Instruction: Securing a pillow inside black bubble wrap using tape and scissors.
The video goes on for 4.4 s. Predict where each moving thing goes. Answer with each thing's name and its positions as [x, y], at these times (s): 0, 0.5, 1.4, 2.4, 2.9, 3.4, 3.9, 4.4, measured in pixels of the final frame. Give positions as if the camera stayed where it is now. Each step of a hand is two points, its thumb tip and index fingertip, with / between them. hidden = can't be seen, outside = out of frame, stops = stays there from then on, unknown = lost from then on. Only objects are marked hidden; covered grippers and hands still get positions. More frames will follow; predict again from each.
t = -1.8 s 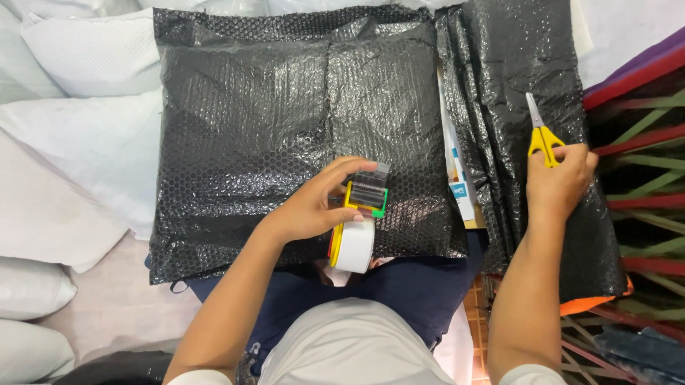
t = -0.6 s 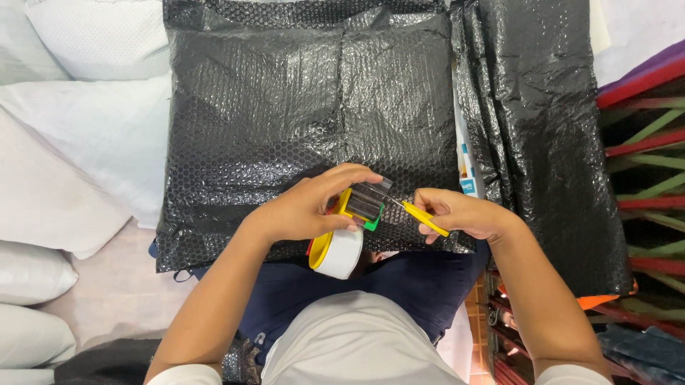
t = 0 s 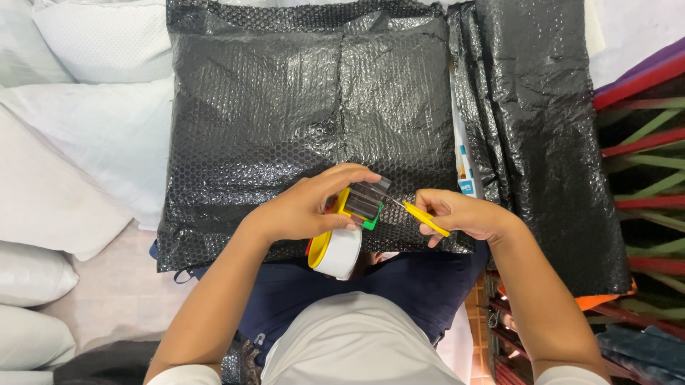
yellow tape dispenser with roll: [344, 233] [344, 234] [344, 237] [429, 160] [492, 117] [515, 98] [550, 77] [556, 59]
yellow-handled scissors: [416, 212] [413, 211] [406, 209] [541, 143] [556, 139] stops
small clear tape piece: hidden hidden hidden [421, 91] [490, 55] [503, 36] [463, 110] [385, 152]
left hand: [354, 227]/[374, 179] [354, 228]/[375, 181] [356, 232]/[376, 184] [431, 135]/[408, 88] [499, 84]/[474, 51] [516, 58]/[487, 31] [442, 134]/[460, 103] [354, 156]/[377, 149]
right hand: [420, 227]/[424, 219] [419, 222]/[424, 219] [413, 220]/[416, 218] [536, 159]/[549, 161] [553, 124]/[536, 127] [515, 117]/[522, 110] [522, 92]/[548, 78] [390, 155]/[382, 153]

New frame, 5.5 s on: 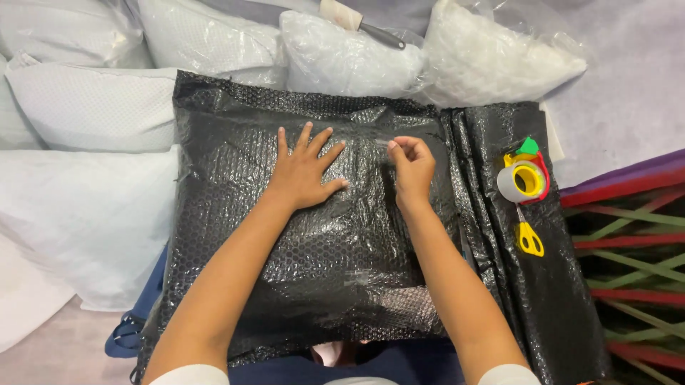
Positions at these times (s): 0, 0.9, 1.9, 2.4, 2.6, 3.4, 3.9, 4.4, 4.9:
small clear tape piece: [383, 143] [354, 146] [354, 146] [354, 143] [357, 141] [353, 148] [362, 148] stops
left hand: [347, 182]/[341, 147] [352, 162]/[348, 136] [345, 157]/[349, 136] [347, 159]/[349, 137] [346, 158]/[350, 133] [348, 149]/[349, 151] [353, 162]/[353, 145] [353, 163]/[354, 144] [353, 156]/[354, 145]
right hand: [392, 144]/[396, 141] [362, 147]/[368, 146] [360, 148]/[368, 148] [360, 143]/[365, 144] [364, 140]/[370, 139] [360, 147]/[361, 145] [368, 149]/[374, 148] [361, 155]/[372, 153] [361, 157]/[374, 155]

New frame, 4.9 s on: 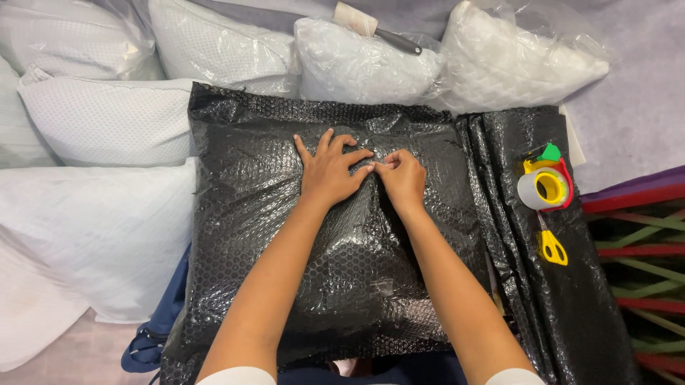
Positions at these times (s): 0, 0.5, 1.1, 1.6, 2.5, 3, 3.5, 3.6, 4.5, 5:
pillow in black bubble wrap: [332, 228] [332, 228] [332, 228] [332, 228] [332, 228] [345, 230] [346, 233] [364, 251] stops
left hand: [367, 169]/[367, 158] [365, 168]/[366, 156] [360, 168]/[365, 156] [355, 170]/[363, 159] [331, 244]/[325, 210] [220, 289]/[165, 256] [221, 271]/[161, 245] [217, 288]/[162, 270] [301, 323]/[295, 328] [321, 344]/[328, 342]
right hand: [374, 168]/[387, 166] [385, 168]/[404, 159] [373, 186]/[370, 166] [363, 198]/[362, 170] [427, 274]/[433, 254] [436, 282]/[488, 256] [439, 256]/[487, 244] [444, 286]/[471, 284] [392, 313]/[394, 323] [409, 333]/[406, 328]

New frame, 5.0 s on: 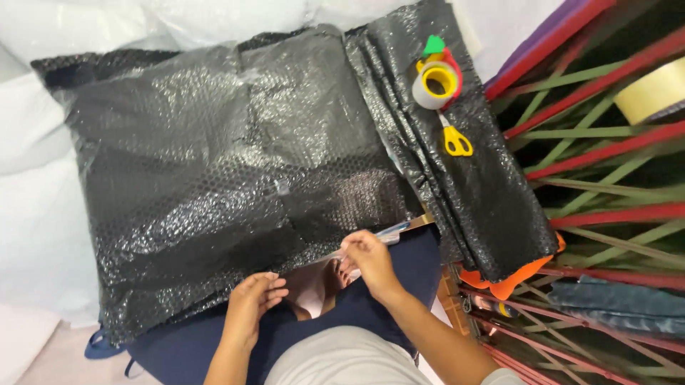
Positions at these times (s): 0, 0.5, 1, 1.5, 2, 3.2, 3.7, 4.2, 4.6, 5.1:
yellow tape dispenser with roll: [437, 78] [428, 74] [381, 128] [303, 267] [303, 285] [302, 295] [298, 307] [303, 303] [298, 316] [304, 320]
left hand: [267, 280]/[277, 277] [303, 209]/[310, 201] [324, 206]/[311, 186] [317, 262]/[292, 224] [309, 272]/[303, 243] [305, 275]/[308, 256] [309, 294]/[308, 245] [311, 276]/[319, 258] [308, 291]/[301, 247] [312, 309]/[321, 269]
right hand: [347, 248]/[345, 244] [408, 99]/[450, 60] [376, 151]/[418, 120] [326, 256]/[328, 218] [320, 252]/[326, 248] [320, 250]/[325, 253] [328, 252]/[328, 253] [333, 242]/[332, 247] [325, 253]/[325, 256] [323, 258]/[321, 256]

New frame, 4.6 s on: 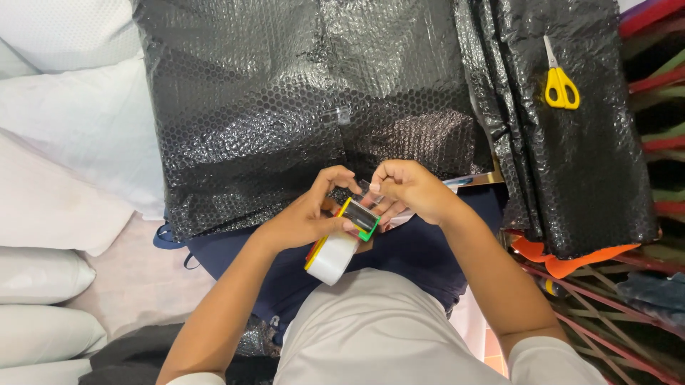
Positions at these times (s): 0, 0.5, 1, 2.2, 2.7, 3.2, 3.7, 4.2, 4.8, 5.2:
yellow tape dispenser with roll: [339, 243] [345, 248] [346, 242] [326, 217] [320, 223] stops
yellow-handled scissors: [559, 81] [559, 81] [559, 81] [425, 181] [410, 182] [406, 177] [404, 178] [404, 177] [399, 177] [395, 178]
left hand: [352, 221]/[352, 176] [354, 239]/[370, 202] [350, 233]/[367, 195] [335, 207]/[351, 158] [333, 214]/[350, 161] [333, 214]/[350, 161] [334, 214]/[351, 162] [332, 215]/[349, 162] [333, 218]/[352, 167] [333, 217]/[353, 166]
right hand: [376, 187]/[374, 190] [372, 191]/[370, 189] [431, 138]/[424, 137] [434, 201]/[431, 186] [420, 198]/[422, 184] [417, 186]/[419, 179] [413, 187]/[416, 181] [410, 187]/[413, 182] [409, 189]/[406, 183] [402, 187]/[405, 184]

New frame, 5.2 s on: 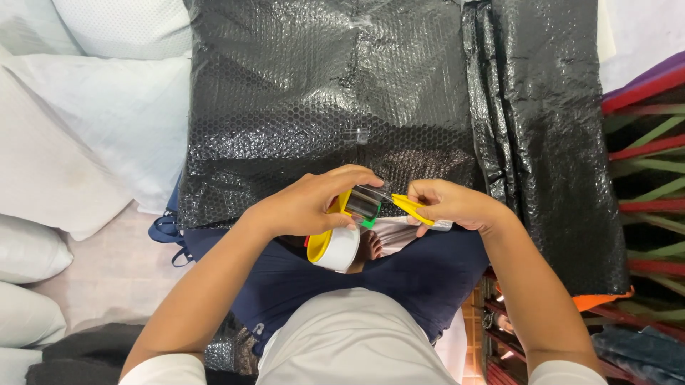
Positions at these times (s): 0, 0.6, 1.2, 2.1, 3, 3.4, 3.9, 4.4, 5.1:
yellow tape dispenser with roll: [341, 231] [365, 214] [526, 123] [574, 77] [569, 76] stops
yellow-handled scissors: [405, 204] [421, 197] [570, 132] [579, 145] stops
pillow in black bubble wrap: [331, 107] [331, 107] [331, 107] [331, 107] [331, 107] [331, 107] [331, 107] [331, 107] [319, 121]
small clear tape piece: hidden [395, 156] [510, 56] [470, 92] [375, 201] [357, 234] [356, 239] [376, 232] hidden
left hand: [350, 226]/[377, 182] [368, 208]/[390, 154] [522, 92]/[497, 49] [460, 102]/[461, 83] [348, 206]/[367, 199] [332, 232]/[360, 242] [332, 235]/[334, 221] [327, 232]/[329, 219] [322, 221]/[322, 212]
right hand: [411, 213]/[412, 211] [427, 210]/[432, 207] [558, 145]/[569, 148] [554, 92]/[573, 95] [380, 204]/[373, 202] [360, 243]/[361, 247] [362, 239]/[362, 242] [376, 230]/[384, 230] [352, 227]/[359, 218]

